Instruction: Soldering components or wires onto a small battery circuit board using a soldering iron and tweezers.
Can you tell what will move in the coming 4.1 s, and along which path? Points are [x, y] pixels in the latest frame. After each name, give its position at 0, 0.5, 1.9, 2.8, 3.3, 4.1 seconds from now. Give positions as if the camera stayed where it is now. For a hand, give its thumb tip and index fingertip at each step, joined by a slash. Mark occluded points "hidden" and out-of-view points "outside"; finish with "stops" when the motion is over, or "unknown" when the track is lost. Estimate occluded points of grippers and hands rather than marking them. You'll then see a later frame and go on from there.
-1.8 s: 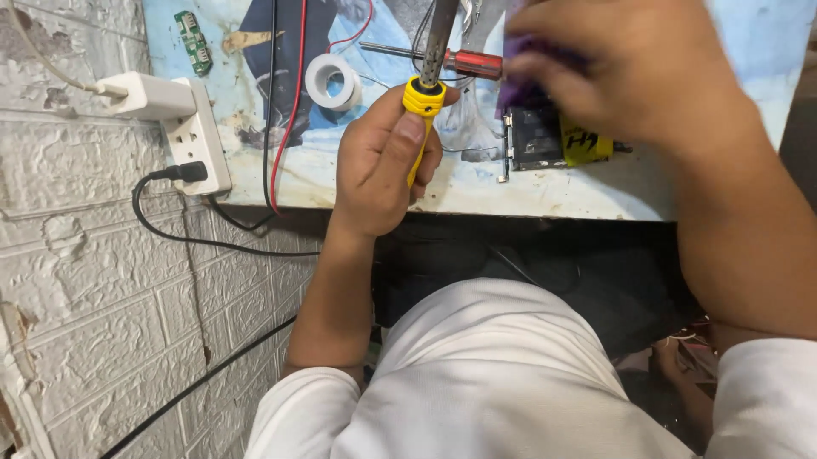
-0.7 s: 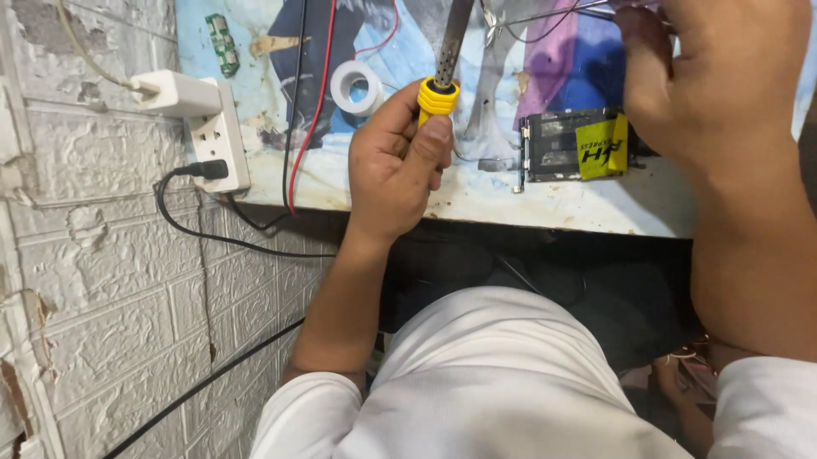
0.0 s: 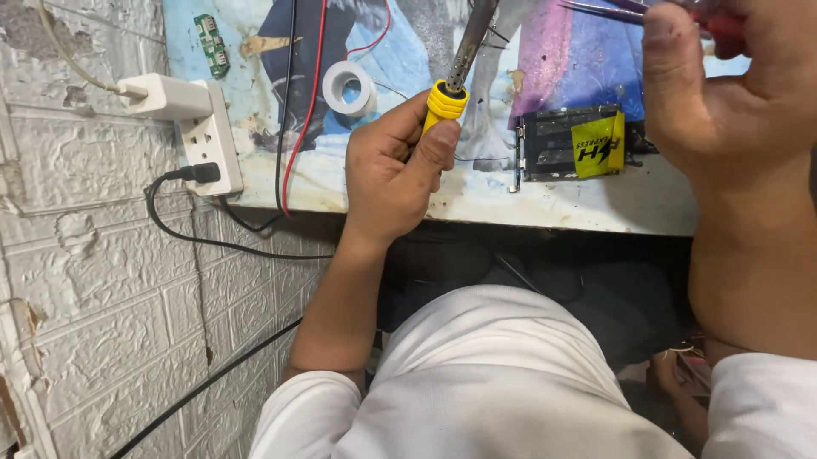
yellow-handled soldering iron: [448, 98] [452, 98] [461, 102] [467, 105] [469, 104] [456, 103]
left hand: [449, 126]/[461, 115] [450, 126]/[460, 137] [467, 129]/[465, 97] [471, 135]/[469, 95] [463, 132]/[477, 101] [467, 142]/[435, 102]

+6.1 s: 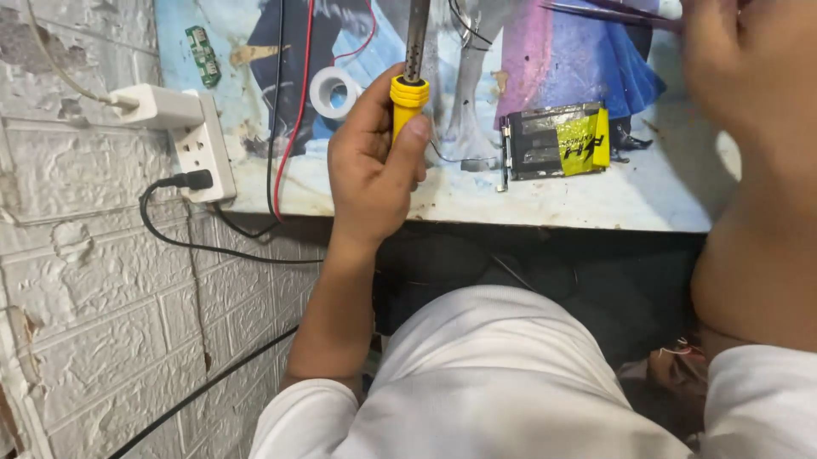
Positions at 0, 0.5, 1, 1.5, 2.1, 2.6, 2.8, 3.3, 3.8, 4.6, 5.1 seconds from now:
yellow-handled soldering iron: [410, 92] [428, 101] [426, 99] [431, 105] [425, 104] [421, 102] [409, 104] [404, 119] [408, 119] [422, 123] [432, 135]
metal tweezers: [613, 14] [615, 17] hidden hidden hidden hidden hidden hidden [587, 26] outside hidden
left hand: [419, 120]/[404, 71] [431, 129]/[426, 79] [431, 130]/[425, 76] [434, 131]/[431, 85] [426, 129]/[426, 84] [418, 127]/[426, 83] [434, 134]/[426, 86] [427, 137]/[405, 108] [421, 137]/[423, 112] [434, 144]/[432, 115] [443, 155]/[443, 120]
right hand: outside/[747, 31] [643, 22]/[653, 22] [627, 22]/[643, 12] [614, 43]/[632, 23] [615, 38]/[630, 31] [633, 27]/[634, 25] [639, 30]/[637, 22] [626, 31]/[637, 22] [609, 37]/[621, 27] outside outside/[650, 20]

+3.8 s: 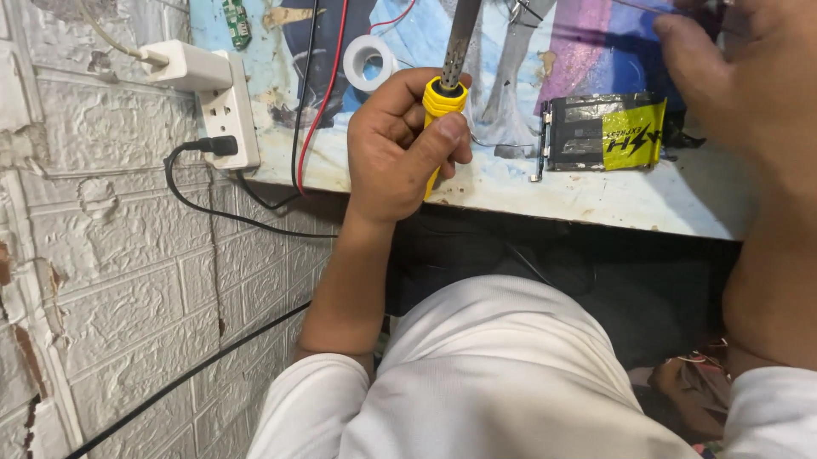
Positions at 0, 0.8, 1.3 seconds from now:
yellow-handled soldering iron: [446, 97] [458, 102] [468, 116]
metal tweezers: [645, 8] outside hidden
left hand: [457, 117]/[461, 90] [470, 126]/[469, 94] [478, 138]/[481, 101]
right hand: [668, 22]/[683, 11] outside outside/[719, 4]

